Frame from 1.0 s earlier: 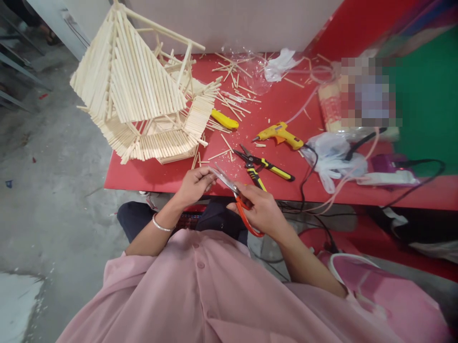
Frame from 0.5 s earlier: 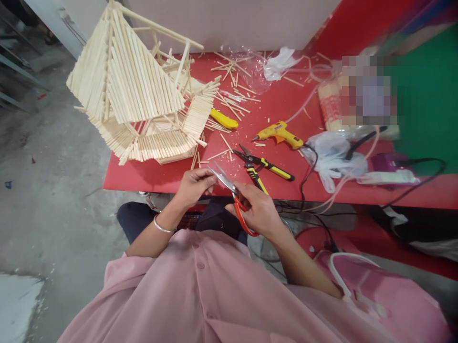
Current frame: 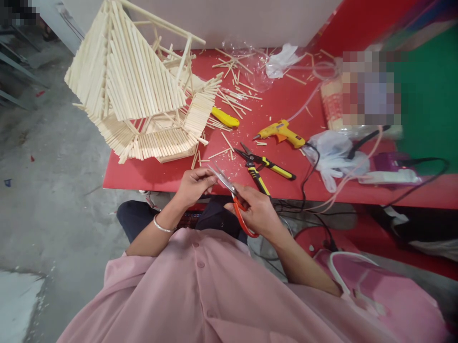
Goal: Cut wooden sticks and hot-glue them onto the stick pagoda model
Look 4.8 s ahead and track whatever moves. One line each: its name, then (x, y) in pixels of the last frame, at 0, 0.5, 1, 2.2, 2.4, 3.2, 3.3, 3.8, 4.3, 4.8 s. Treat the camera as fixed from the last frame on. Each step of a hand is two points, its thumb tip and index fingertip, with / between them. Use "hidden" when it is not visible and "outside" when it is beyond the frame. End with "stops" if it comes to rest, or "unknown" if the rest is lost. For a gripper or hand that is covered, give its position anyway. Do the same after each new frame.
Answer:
scissors with red and yellow handles: (235, 194) (237, 193) (237, 195) (231, 187) (232, 188) (236, 194) (237, 194) (238, 196) (239, 196) (227, 165)
short wooden stick: (213, 175) (209, 174) (208, 175) (205, 170) (206, 170) (207, 175) (207, 175) (208, 177) (209, 178) (212, 170)
left hand: (222, 177)/(216, 182) (214, 176)/(217, 178) (214, 178)/(215, 180) (211, 171)/(211, 173) (209, 173)/(211, 175) (210, 181)/(216, 181) (211, 184)/(216, 182) (215, 186)/(216, 183) (220, 184)/(215, 184) (217, 172)/(211, 173)
right hand: (225, 204)/(228, 186) (227, 204)/(232, 181) (228, 205)/(232, 186) (224, 191)/(231, 174) (226, 192)/(231, 175) (233, 202)/(236, 185) (234, 202)/(236, 186) (234, 205)/(237, 186) (236, 204)/(238, 188) (230, 177)/(232, 165)

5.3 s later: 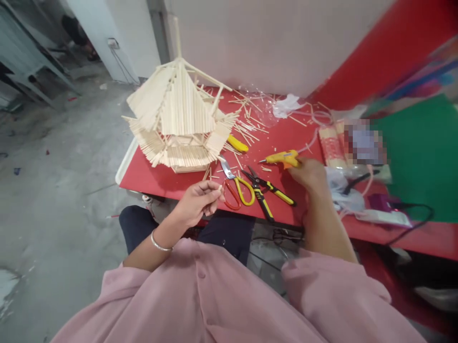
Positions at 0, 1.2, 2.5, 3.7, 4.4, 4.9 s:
yellow hot glue gun: (286, 158) (189, 74) (179, 71) (187, 80) (183, 80) (183, 76)
short wooden stick: (220, 188) (163, 132) (162, 130) (165, 131) (166, 132) (163, 130)
left hand: (225, 191)/(219, 190) (169, 137)/(160, 140) (168, 137)/(157, 137) (168, 135)/(164, 136) stops
right hand: (285, 164)/(294, 166) (202, 95)/(203, 58) (199, 80)/(196, 47) (208, 93)/(206, 63) (207, 92)/(206, 65) (208, 96)/(201, 60)

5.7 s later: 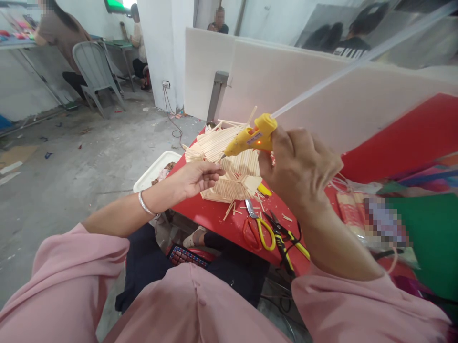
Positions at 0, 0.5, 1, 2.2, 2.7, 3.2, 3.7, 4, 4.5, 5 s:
yellow hot glue gun: (255, 136) (257, 137) (257, 139) (298, 207) (311, 219) (311, 219) (311, 219) (311, 219) (311, 219) (302, 216)
short wooden stick: (218, 162) (219, 162) (219, 163) (262, 225) (257, 212) (232, 212) (227, 214) (235, 218) (235, 215) (237, 210)
left hand: (220, 168)/(220, 168) (220, 168)/(220, 168) (219, 167)/(220, 167) (265, 230)/(261, 231) (262, 214)/(258, 214) (234, 215)/(232, 215) (227, 217)/(230, 218) (236, 218)/(233, 223) (234, 216)/(234, 218) (239, 212)/(239, 210)
right hand: (267, 149)/(269, 127) (268, 152)/(270, 127) (269, 154)/(268, 130) (305, 216)/(303, 214) (282, 208)/(276, 202) (263, 202)/(259, 201) (238, 210)/(239, 210) (241, 221)/(236, 222) (256, 219)/(253, 219) (311, 200)/(307, 198)

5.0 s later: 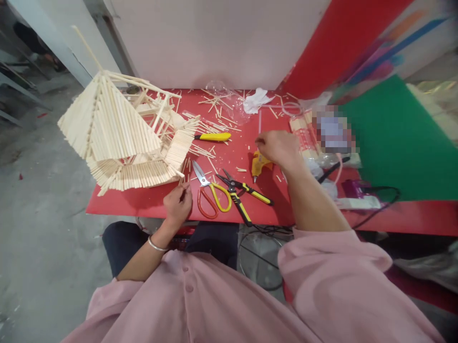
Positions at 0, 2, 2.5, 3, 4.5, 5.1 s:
yellow hot glue gun: (260, 160) (281, 124) (188, 97) (153, 100) stops
short wooden stick: (188, 186) (98, 176) (112, 161) (109, 157) stops
left hand: (189, 189)/(190, 185) (107, 174)/(96, 187) (115, 161)/(107, 166) (116, 160)/(107, 168) (115, 160)/(104, 172) (116, 157)/(106, 167)
right hand: (259, 143)/(257, 142) (269, 157)/(277, 152) (153, 136)/(182, 108) (137, 129)/(131, 89) (142, 129)/(137, 94) (142, 128)/(129, 91)

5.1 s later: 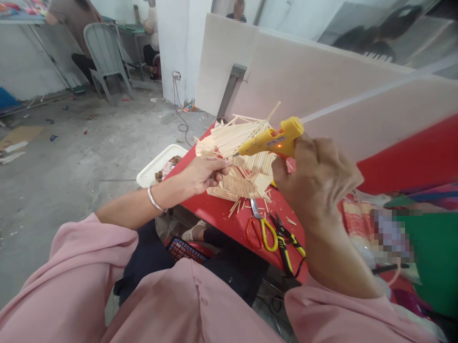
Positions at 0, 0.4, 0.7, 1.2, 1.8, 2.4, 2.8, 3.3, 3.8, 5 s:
yellow hot glue gun: (278, 140) (280, 141) (280, 141) (280, 141) (280, 142) (276, 143) (273, 143) (272, 143) (334, 217) (305, 217)
short wooden stick: (231, 161) (232, 161) (233, 161) (233, 161) (232, 162) (229, 161) (227, 161) (226, 165) (223, 214) (243, 216)
left hand: (231, 163)/(225, 167) (232, 162)/(229, 166) (232, 163)/(229, 166) (233, 164)/(228, 167) (232, 163)/(228, 167) (232, 164)/(225, 169) (232, 165)/(225, 170) (231, 167)/(227, 172) (221, 218)/(220, 224) (247, 218)/(243, 225)
right hand: (283, 159)/(287, 136) (285, 158)/(290, 137) (286, 157)/(291, 137) (285, 160)/(289, 141) (282, 160)/(291, 142) (275, 160)/(287, 142) (272, 160)/(284, 142) (273, 160)/(290, 140) (323, 222)/(330, 229) (295, 180)/(291, 179)

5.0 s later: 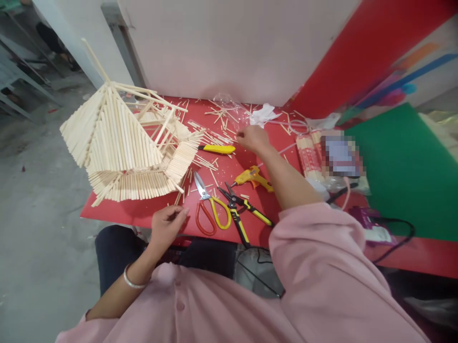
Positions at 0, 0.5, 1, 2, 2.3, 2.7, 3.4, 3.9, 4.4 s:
short wooden stick: (184, 208) (181, 213) (174, 218) (157, 228) (142, 236) (104, 213) (99, 172) (104, 167) (103, 165)
thin wooden stick: (237, 134) (243, 134) (180, 216) (159, 229) (142, 239) (113, 225) (112, 221) (125, 219) (136, 217)
left hand: (187, 209)/(188, 218) (181, 216)/(183, 220) (174, 220)/(178, 219) (158, 232)/(164, 231) (145, 242)/(149, 233) (105, 221)/(106, 216) (105, 173)/(99, 182) (110, 166)/(104, 174) (110, 164)/(105, 172)
right hand: (240, 138)/(238, 138) (241, 138)/(241, 137) (180, 219)/(179, 207) (164, 230)/(157, 231) (145, 242)/(136, 242) (122, 239)/(107, 238) (128, 229)/(99, 232) (139, 227)/(115, 228) (146, 226)/(128, 226)

